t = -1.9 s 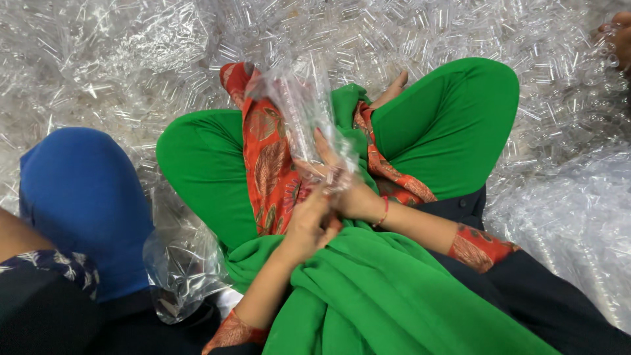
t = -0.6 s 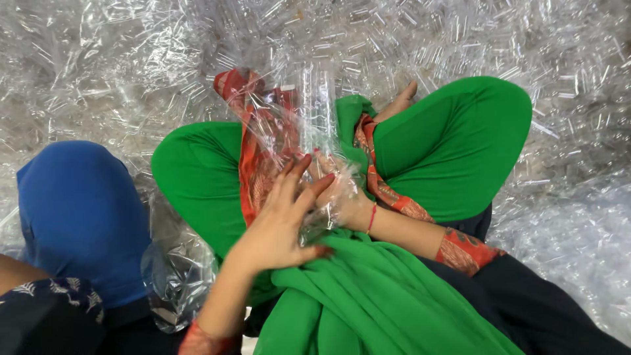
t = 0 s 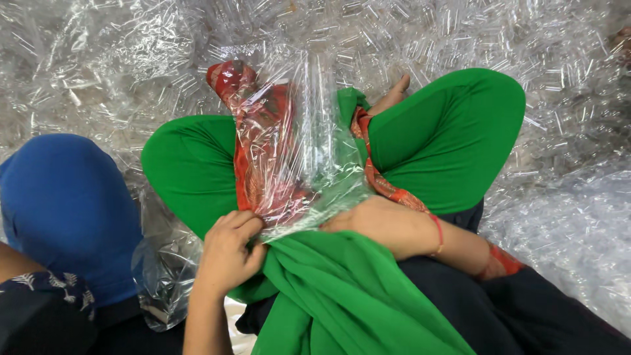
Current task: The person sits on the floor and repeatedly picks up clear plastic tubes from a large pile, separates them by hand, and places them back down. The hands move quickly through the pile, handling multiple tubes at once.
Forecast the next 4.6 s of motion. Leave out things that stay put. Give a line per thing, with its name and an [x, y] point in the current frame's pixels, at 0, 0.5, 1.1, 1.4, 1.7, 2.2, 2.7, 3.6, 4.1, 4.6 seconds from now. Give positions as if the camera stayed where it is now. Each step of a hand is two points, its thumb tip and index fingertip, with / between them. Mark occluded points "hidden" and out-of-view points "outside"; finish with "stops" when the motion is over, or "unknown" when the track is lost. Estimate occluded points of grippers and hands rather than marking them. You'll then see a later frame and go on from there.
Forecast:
clear plastic bag of tubes: [299, 160] [304, 152] [319, 146] stops
left hand: [260, 244]/[259, 231] [329, 141]/[334, 107] [325, 74]/[310, 35] [323, 84]/[325, 57] [311, 75]/[319, 63] [317, 87]/[323, 68] [323, 84]/[318, 57] [312, 89]/[313, 68] [310, 84]/[309, 56] [292, 62]/[309, 58]
right hand: [341, 241]/[321, 221] [332, 199]/[319, 190] [368, 53]/[369, 49] [353, 33]/[352, 23] [348, 75]/[339, 54] [363, 52]/[350, 40] [336, 89]/[343, 84] [345, 50]/[339, 55] [358, 21]/[367, 9] [356, 73]/[364, 53]

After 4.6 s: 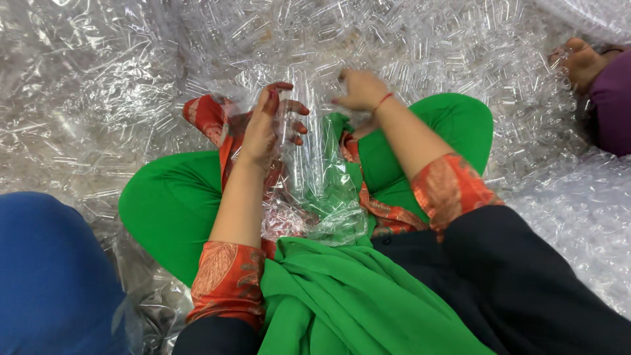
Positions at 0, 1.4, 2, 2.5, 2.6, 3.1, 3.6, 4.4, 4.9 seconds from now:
stack of clear plastic tubes: [296, 106] [307, 100] [308, 91] [294, 91] [297, 90] [333, 98] [303, 106] [302, 97] [290, 82]
short clear plastic tube: hidden hidden hidden [275, 4] [301, 1] hidden hidden hidden hidden
left hand: [276, 93]/[290, 85] [309, 120]/[289, 68] [312, 121]/[294, 77] [296, 108]/[271, 69] [302, 108]/[277, 66] [337, 141]/[323, 97] [325, 135]/[311, 108] [314, 125]/[300, 113] [304, 114]/[290, 106]
right hand: [334, 94]/[339, 74] [328, 81]/[324, 70] [303, 44]/[284, 29] [263, 16]/outside [299, 15]/outside [357, 91]/[334, 60] [373, 29]/outside [342, 37]/[326, 5] [338, 73]/[341, 54]

